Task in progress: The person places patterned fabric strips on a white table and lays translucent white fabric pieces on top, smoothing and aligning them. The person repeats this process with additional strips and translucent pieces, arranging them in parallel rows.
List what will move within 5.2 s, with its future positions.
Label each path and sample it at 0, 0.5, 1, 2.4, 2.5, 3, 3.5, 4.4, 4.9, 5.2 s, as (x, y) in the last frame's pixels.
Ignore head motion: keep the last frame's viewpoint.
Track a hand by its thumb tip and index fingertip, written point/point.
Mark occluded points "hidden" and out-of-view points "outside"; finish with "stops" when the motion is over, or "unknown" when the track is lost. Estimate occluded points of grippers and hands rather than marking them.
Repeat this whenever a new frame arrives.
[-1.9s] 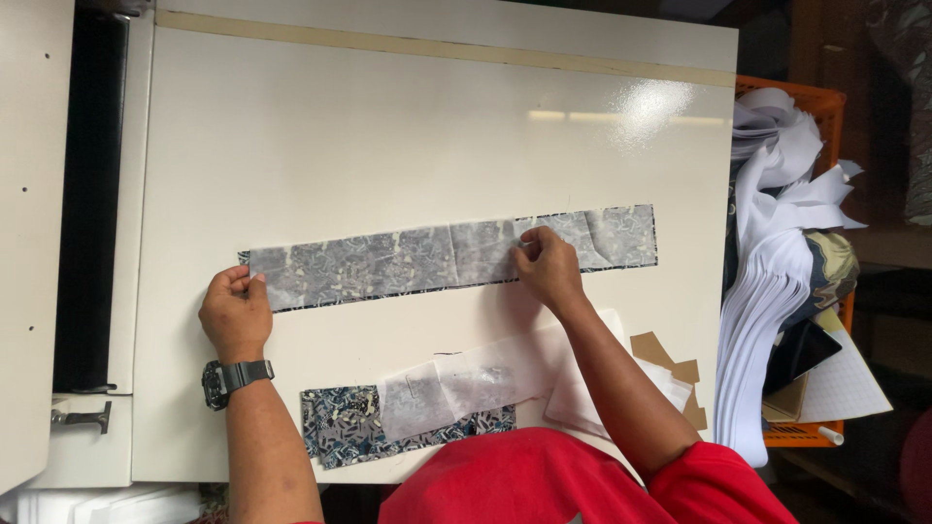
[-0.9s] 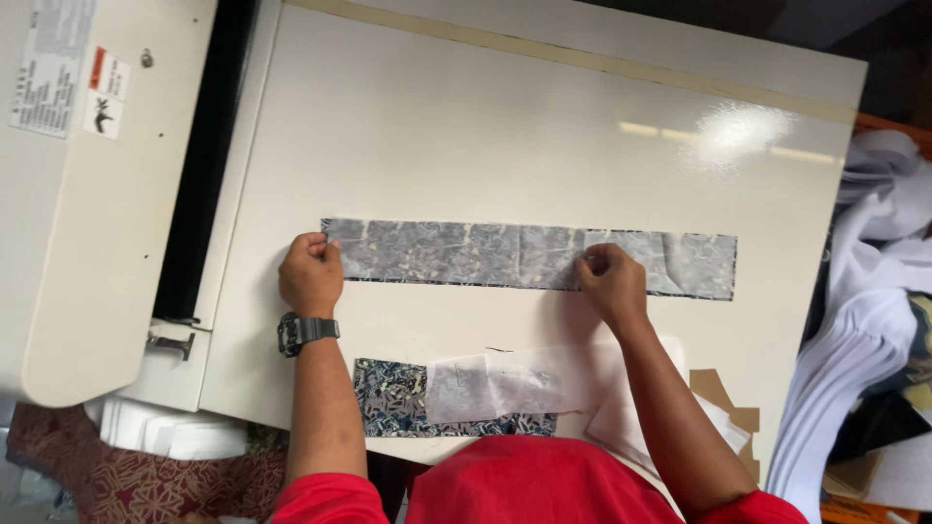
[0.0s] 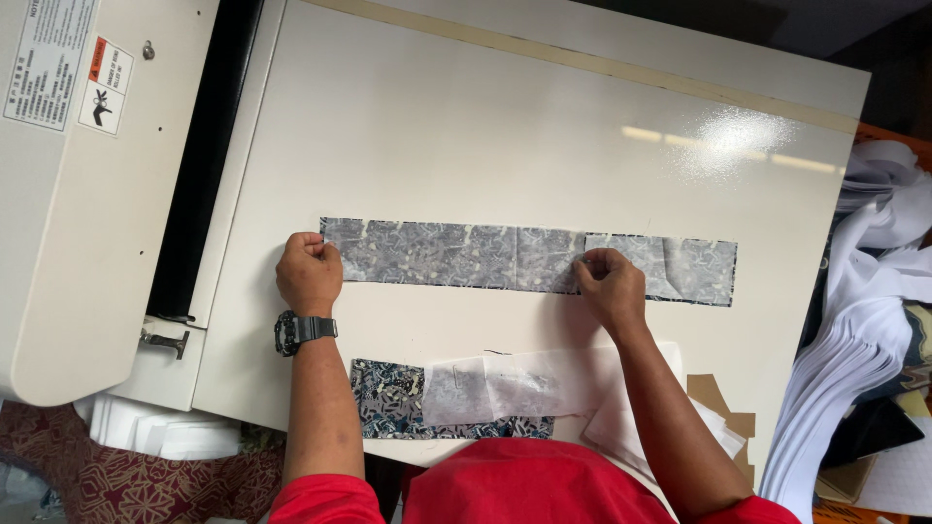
left hand: (327, 245)/(318, 241) (327, 249)/(321, 241) (538, 263)/(537, 255) (574, 283)/(579, 258) (570, 276)/(580, 260) (575, 277)/(576, 267) (580, 283)/(579, 263) (569, 277)/(580, 264) (586, 244)/(577, 244) (585, 241)/(575, 246)
right hand: (578, 264)/(588, 259) (593, 267)/(599, 266) (587, 272)/(598, 273) (588, 278)/(591, 276) (588, 278)/(590, 277) (579, 294)/(595, 278) (599, 282)/(599, 274) (587, 298)/(585, 279) (581, 302)/(582, 281) (579, 309)/(577, 286)

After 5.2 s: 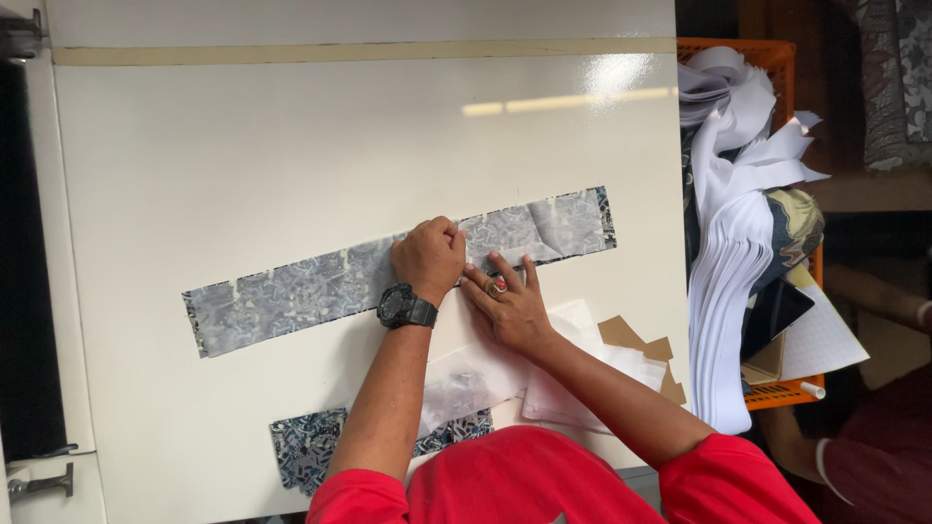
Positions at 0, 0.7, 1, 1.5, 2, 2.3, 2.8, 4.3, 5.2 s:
patterned fabric strip: (386, 272) (386, 272) (369, 292) (358, 282) (364, 262) (357, 256) (298, 245) (179, 202) (136, 275)
long translucent white fabric piece: (326, 288) (328, 285) (312, 286) (307, 282) (304, 268) (298, 261) (239, 237) (106, 203) (68, 266)
short translucent white fabric piece: (533, 230) (528, 233) (495, 257) (487, 249) (490, 234) (479, 232) (413, 237) (206, 328) (206, 328)
left hand: (461, 232)/(453, 240) (457, 239)/(457, 224) (372, 284)/(338, 266) (314, 306)/(261, 297) (312, 299)/(260, 290) (306, 290)/(253, 277) (242, 266)/(184, 259) (117, 228)/(47, 225) (262, 489)/(225, 504)
right hand: (476, 301)/(466, 280) (476, 302)/(467, 274) (520, 275)/(524, 249) (524, 263)/(533, 241) (517, 258)/(528, 234) (513, 255)/(523, 230) (473, 247)/(483, 220) (419, 252)/(425, 215) (507, 283)/(519, 250)

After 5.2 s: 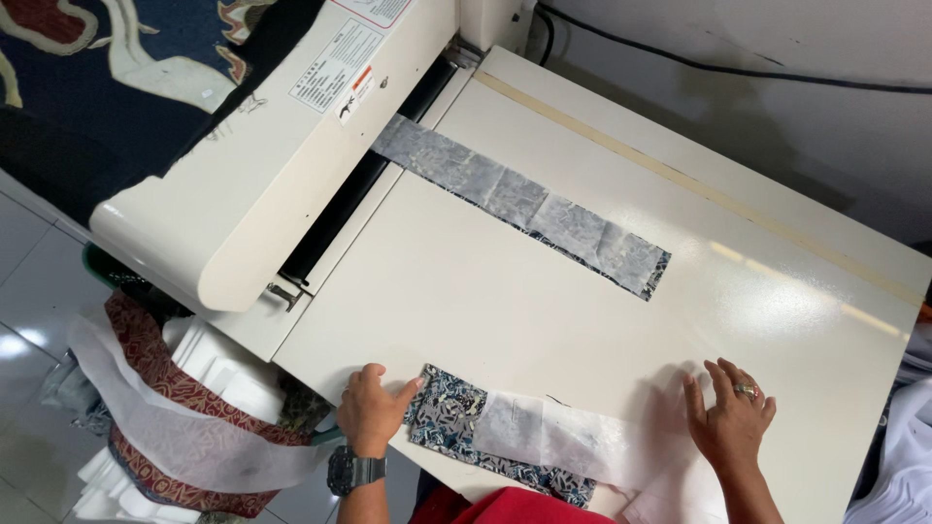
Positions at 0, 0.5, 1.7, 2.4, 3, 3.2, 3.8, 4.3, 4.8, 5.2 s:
patterned fabric strip: (459, 418) (459, 447) (478, 429) (493, 429) (474, 393) (507, 383) (515, 383) (530, 390) (564, 405) (545, 394)
patterned fabric strip: hidden hidden hidden hidden hidden hidden hidden hidden (588, 408) (568, 397)
long translucent white fabric piece: (575, 440) (575, 440) (560, 418) (714, 521) stops
left hand: (417, 382)/(382, 373) (410, 423)/(399, 433) (416, 407)/(406, 394) (471, 415)/(463, 405) (434, 349)/(423, 348) (475, 359)/(451, 327) (579, 463)/(576, 448) (560, 440)/(550, 470) (390, 380)/(401, 397) (301, 371)/(314, 384)
right hand: (689, 383)/(710, 368) (667, 427)/(684, 417) (585, 430)/(590, 422) (713, 497)/(756, 474) (602, 451)/(592, 449) (588, 426)/(587, 430) (577, 446)/(568, 457) (590, 455)/(580, 468) (799, 467)/(773, 449) (855, 488)/(831, 468)

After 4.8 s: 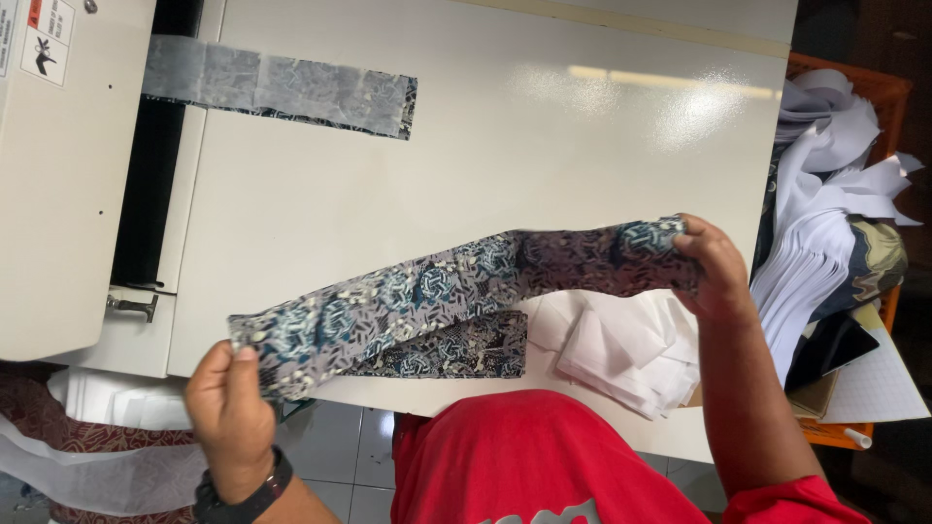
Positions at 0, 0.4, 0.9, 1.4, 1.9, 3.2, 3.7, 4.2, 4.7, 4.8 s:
patterned fabric strip: (466, 281) (446, 278) (435, 324) (441, 303) (476, 273) (464, 269) stops
patterned fabric strip: (466, 281) (445, 279) (432, 327) (438, 307) (476, 275) (464, 271) (465, 270) (466, 268) (466, 265) (469, 257)
left hand: (245, 353)/(268, 363) (148, 389)/(173, 393) (55, 385)/(85, 393) (145, 344)/(167, 357) (268, 288)/(272, 294) (280, 299)/(256, 291) (262, 295)/(256, 297) (263, 301)/(245, 297) (255, 304)/(254, 295) (255, 304)/(253, 305)
right hand: (682, 240)/(657, 233) (737, 234)/(715, 225) (760, 252)/(740, 245) (702, 244)/(701, 251) (678, 240)/(680, 254) (676, 258)/(663, 247) (677, 256)/(668, 245) (673, 250)/(669, 241) (673, 245)/(670, 236) (670, 240)/(665, 234)

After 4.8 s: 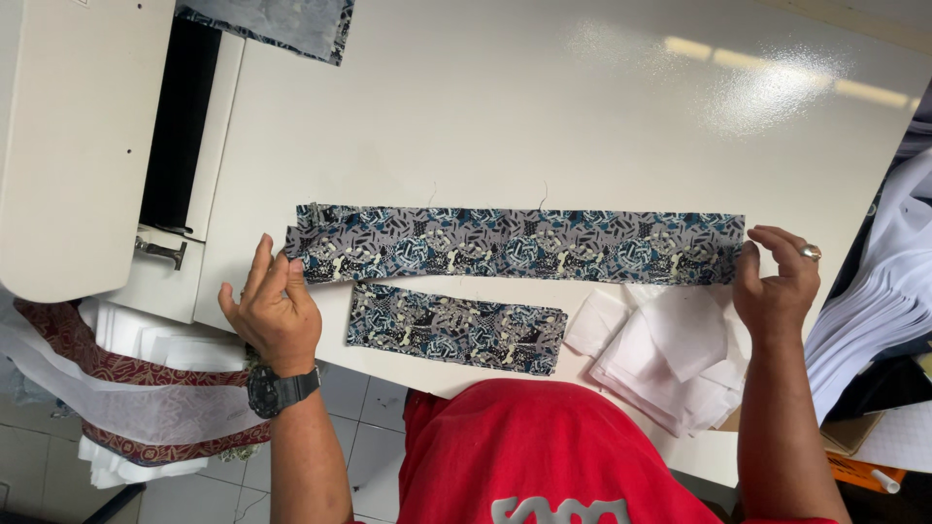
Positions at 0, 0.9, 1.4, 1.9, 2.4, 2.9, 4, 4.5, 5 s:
patterned fabric strip: (517, 243) (523, 242) (521, 246) (534, 247) (481, 267) (555, 317) (568, 328) (567, 330) (577, 309)
left hand: (297, 257)/(295, 257) (314, 256)/(306, 250) (313, 255)/(306, 257) (331, 229)/(337, 195) (330, 220)/(327, 207) (314, 260)/(333, 272) (313, 265)/(327, 265) (338, 315)/(330, 288) (280, 366)/(290, 335)
right hand: (753, 249)/(749, 241) (551, 294)/(544, 288) (555, 300)/(550, 295) (437, 292)/(443, 234) (652, 280)/(632, 274) (772, 318)/(784, 331) (785, 329)/(783, 332) (822, 368)/(800, 336) (863, 329)/(877, 315)

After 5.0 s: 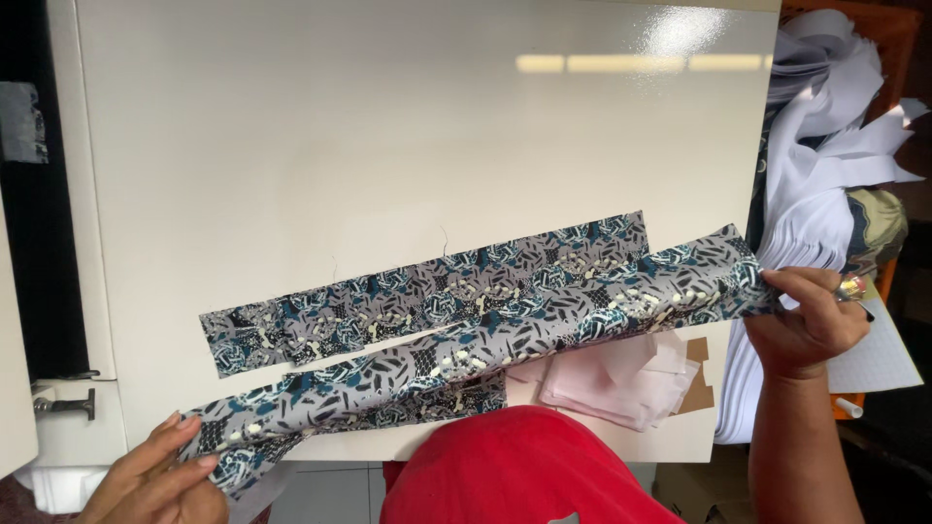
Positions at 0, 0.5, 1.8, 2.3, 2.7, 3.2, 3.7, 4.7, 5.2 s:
patterned fabric strip: (488, 349) (467, 267) (484, 172) stops
long translucent white fabric piece: (623, 358) (623, 358) (602, 347) (472, 290) (476, 260) (458, 221) (434, 214) (294, 205) (416, 182)
left hand: (210, 488)/(208, 455) (194, 313)/(207, 300) (577, 370)/(596, 322) (341, 281)/(331, 251) (328, 277)/(322, 263) (305, 269)/(300, 247) (282, 248)/(253, 220) (97, 163)/(76, 158) (272, 180)/(262, 184)
right hand: (766, 286)/(771, 273) (729, 209)/(721, 189) (654, 382)/(652, 378) (650, 312)/(636, 309) (647, 251)/(631, 243) (628, 208)/(629, 181) (599, 194)/(600, 193) (475, 250)/(465, 249) (529, 180)/(538, 171)

